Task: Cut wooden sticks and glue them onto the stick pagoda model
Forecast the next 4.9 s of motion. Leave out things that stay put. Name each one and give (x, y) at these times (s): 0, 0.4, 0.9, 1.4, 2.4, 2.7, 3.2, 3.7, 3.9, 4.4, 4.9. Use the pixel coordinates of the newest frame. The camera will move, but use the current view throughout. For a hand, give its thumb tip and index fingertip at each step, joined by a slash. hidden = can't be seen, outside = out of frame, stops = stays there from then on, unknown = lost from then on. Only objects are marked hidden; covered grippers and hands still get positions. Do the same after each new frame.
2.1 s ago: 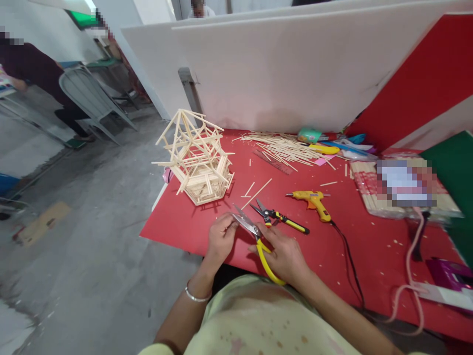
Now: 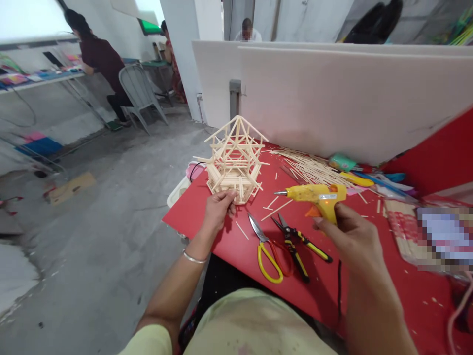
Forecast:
yellow hot glue gun: (319, 196) (300, 193) (299, 197) (293, 190) (257, 169) (256, 169) (256, 169) (254, 169) (253, 169) (254, 171) (254, 175)
right hand: (315, 216)/(317, 210) (301, 214)/(305, 212) (300, 216)/(303, 214) (295, 212)/(304, 218) (261, 181)/(268, 168) (263, 181)/(268, 167) (264, 180)/(268, 168) (263, 181)/(265, 167) (263, 181)/(265, 167) (265, 183)/(267, 171) (266, 186)/(267, 173)

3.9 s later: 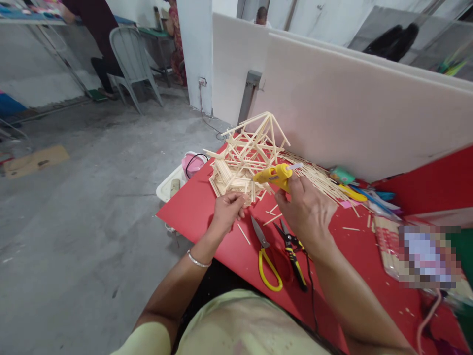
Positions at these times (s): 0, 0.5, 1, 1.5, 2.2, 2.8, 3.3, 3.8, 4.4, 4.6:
yellow hot glue gun: (276, 175) (277, 177) (277, 181) (285, 183) (285, 180) (280, 179) stops
right hand: (285, 189)/(289, 173) (287, 191)/(290, 178) (288, 195)/(291, 180) (290, 197)/(298, 186) (289, 195)/(298, 185) (284, 192)/(293, 182) stops

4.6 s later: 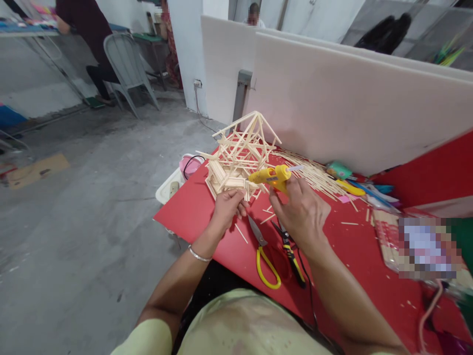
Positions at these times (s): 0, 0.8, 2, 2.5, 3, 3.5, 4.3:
yellow hot glue gun: (273, 176) (275, 178) (380, 234) (334, 231) stops
long wooden stick: (269, 218) (269, 218) (269, 218) (269, 218) (273, 219) (251, 227) (266, 216)
left hand: (246, 191)/(245, 201) (242, 188)/(244, 199) (266, 227)/(267, 228) (270, 220)/(268, 219) (266, 242)/(264, 248) (245, 249)/(242, 257) (244, 233)/(243, 235)
right hand: (276, 191)/(285, 178) (279, 193)/(287, 183) (390, 248)/(393, 263) (347, 245)/(349, 237) (284, 267)/(278, 254) (278, 269)/(273, 247) (281, 273)/(277, 250)

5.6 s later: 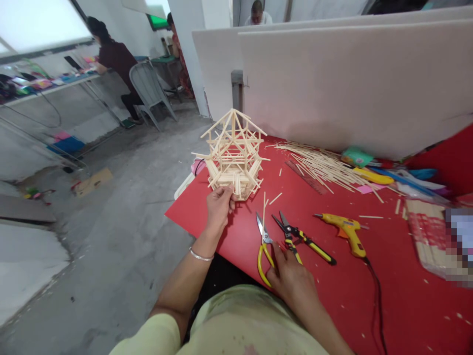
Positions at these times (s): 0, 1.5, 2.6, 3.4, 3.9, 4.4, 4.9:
black and yellow snips: (293, 236) (293, 236) (293, 236) (293, 236) (293, 236) (293, 236) (303, 242)
short wooden stick: (232, 194) (234, 196) (234, 196) (234, 196) (233, 197) (232, 206) (266, 210)
left hand: (233, 185)/(232, 194) (235, 186)/(235, 196) (235, 187)/(234, 196) (235, 187)/(234, 195) (233, 188)/(233, 197) (234, 203)/(236, 209) (263, 220)/(262, 226)
right hand: (277, 265)/(275, 244) (278, 265)/(275, 244) (278, 265)/(275, 244) (278, 266)/(275, 244) (277, 268)/(275, 245) (295, 260)/(304, 241) (306, 260)/(310, 239)

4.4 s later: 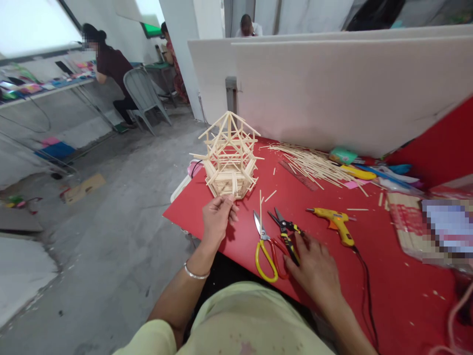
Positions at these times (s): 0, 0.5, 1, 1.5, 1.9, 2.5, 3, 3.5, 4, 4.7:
black and yellow snips: (288, 231) (298, 235) (315, 251) (294, 241) (294, 239) (289, 241) (289, 240) (292, 240) (293, 242) (292, 248)
short wooden stick: (231, 200) (261, 203) (271, 204) (274, 209) (277, 213) (275, 217) (280, 223) (284, 227) (277, 222) (275, 224)
left hand: (233, 197)/(234, 204) (260, 212)/(258, 219) (268, 213)/(266, 221) (268, 217)/(268, 225) (269, 221)/(270, 227) (274, 226)/(271, 228) (278, 226)/(275, 237) (284, 231)/(283, 239) (279, 225)/(279, 231) (279, 225)/(276, 230)
right hand: (291, 251)/(298, 233) (300, 251)/(303, 232) (323, 259)/(287, 243) (298, 260)/(288, 245) (298, 255)/(283, 233) (295, 256)/(279, 232) (289, 253)/(282, 227) (304, 260)/(285, 232) (303, 261)/(285, 229) (302, 265)/(285, 245)

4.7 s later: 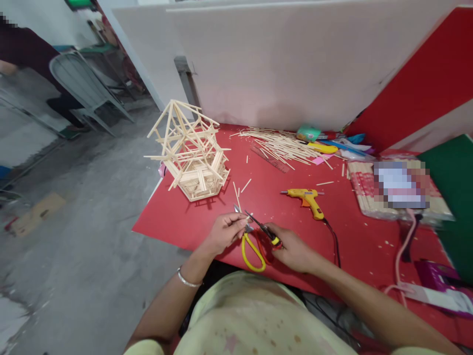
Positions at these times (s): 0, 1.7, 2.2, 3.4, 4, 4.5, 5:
yellow hot glue gun: (308, 197) (303, 197) (303, 197) hidden (193, 162) (191, 160) (193, 165)
black and yellow snips: (270, 235) (268, 214) stops
short wooden stick: (248, 218) (193, 190) stops
left hand: (250, 220)/(250, 223) (196, 186)/(198, 195) (196, 182)/(197, 192) (194, 186)/(197, 196) (190, 186)/(196, 192) stops
right hand: (278, 251)/(261, 235) (309, 206)/(313, 202) (309, 206)/(314, 203) unknown

